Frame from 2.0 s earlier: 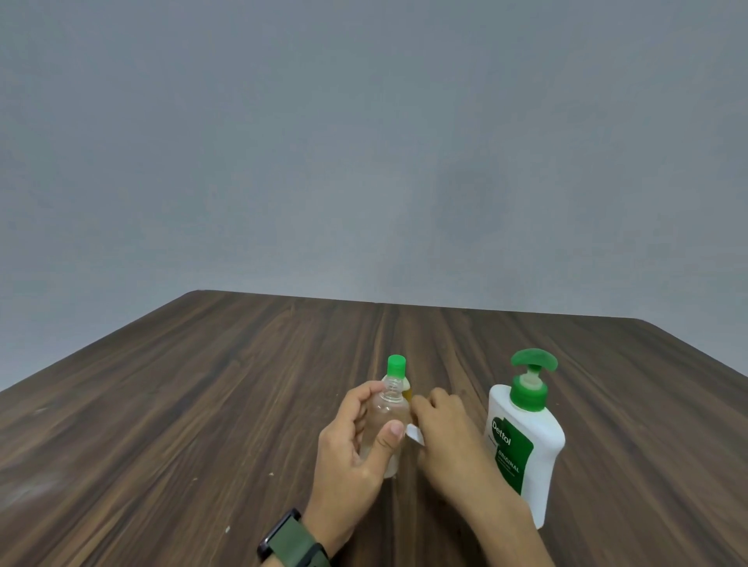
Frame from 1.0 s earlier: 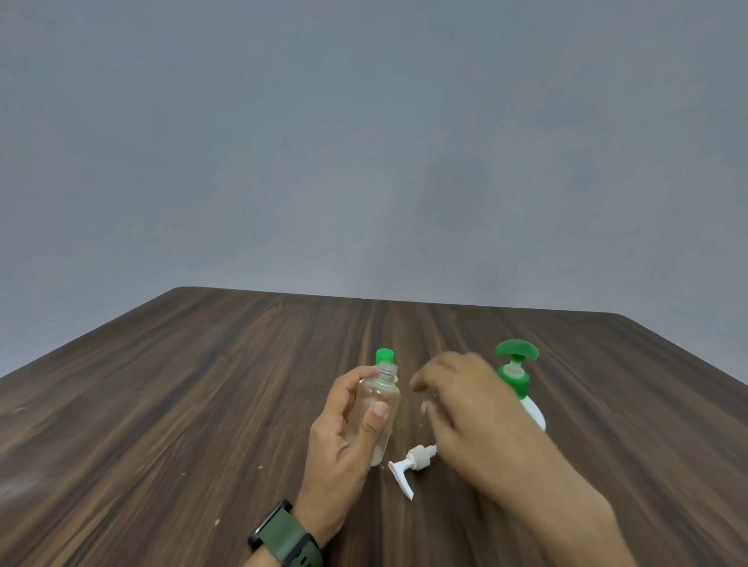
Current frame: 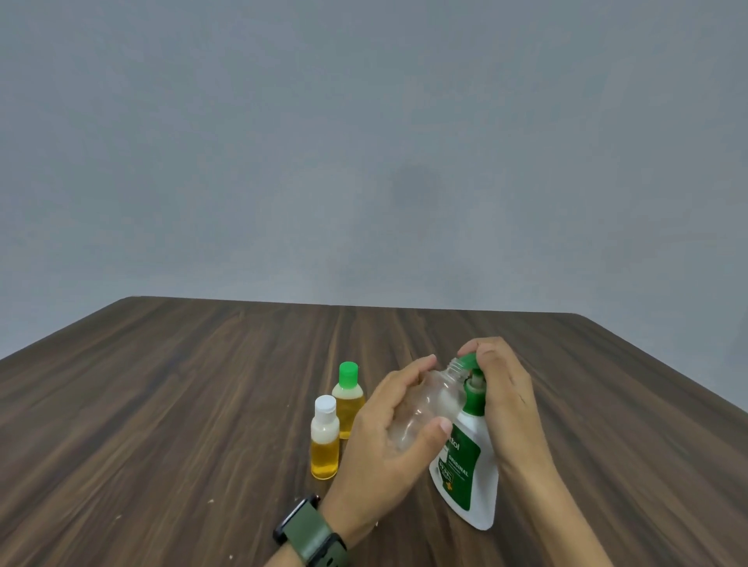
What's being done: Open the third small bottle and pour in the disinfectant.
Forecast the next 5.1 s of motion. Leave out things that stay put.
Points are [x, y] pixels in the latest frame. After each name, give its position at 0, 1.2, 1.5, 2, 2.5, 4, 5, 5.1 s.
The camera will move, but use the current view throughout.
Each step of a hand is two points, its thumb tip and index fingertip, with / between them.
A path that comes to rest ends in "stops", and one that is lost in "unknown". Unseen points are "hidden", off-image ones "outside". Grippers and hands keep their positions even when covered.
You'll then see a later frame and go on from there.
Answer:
white and green Dettol pump bottle: [467, 456] [470, 444] [472, 444] [474, 440] [476, 438] [471, 450] stops
left hand: [454, 416]/[440, 353] [461, 439]/[425, 374] [455, 439]/[426, 380] [451, 434]/[433, 377] [452, 430]/[431, 376] [446, 428]/[426, 375] stops
right hand: [478, 349]/[454, 362] [465, 354]/[461, 376] [460, 361]/[451, 383] [456, 348]/[436, 376] [462, 350]/[439, 374] [466, 353]/[437, 373] [459, 352]/[433, 375] [461, 346]/[436, 370]

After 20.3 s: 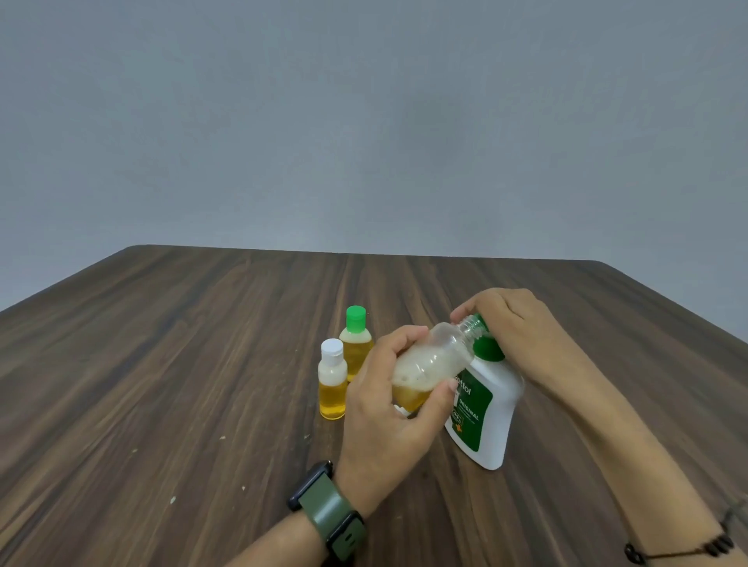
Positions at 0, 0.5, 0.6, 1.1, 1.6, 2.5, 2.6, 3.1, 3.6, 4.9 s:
right hand: [478, 291]/[450, 319] [476, 293]/[458, 321] [479, 294]/[455, 323] [475, 290]/[467, 320] [477, 296]/[457, 324] [476, 279]/[464, 304] [475, 294]/[456, 321] [475, 292]/[449, 321] [477, 289]/[455, 315] [475, 284]/[454, 315]

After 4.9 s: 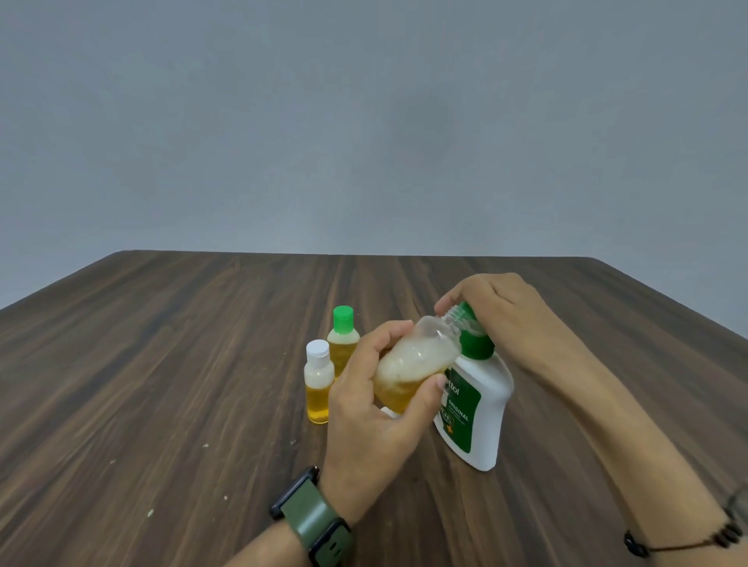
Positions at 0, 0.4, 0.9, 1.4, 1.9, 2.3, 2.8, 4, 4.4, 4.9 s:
right hand: [462, 279]/[441, 311] [466, 284]/[436, 313] [465, 289]/[438, 319] [468, 289]/[439, 319] [462, 287]/[448, 319] [465, 278]/[457, 308] [467, 271]/[454, 302] [469, 273]/[456, 301] [467, 284]/[450, 315] [470, 288]/[444, 319]

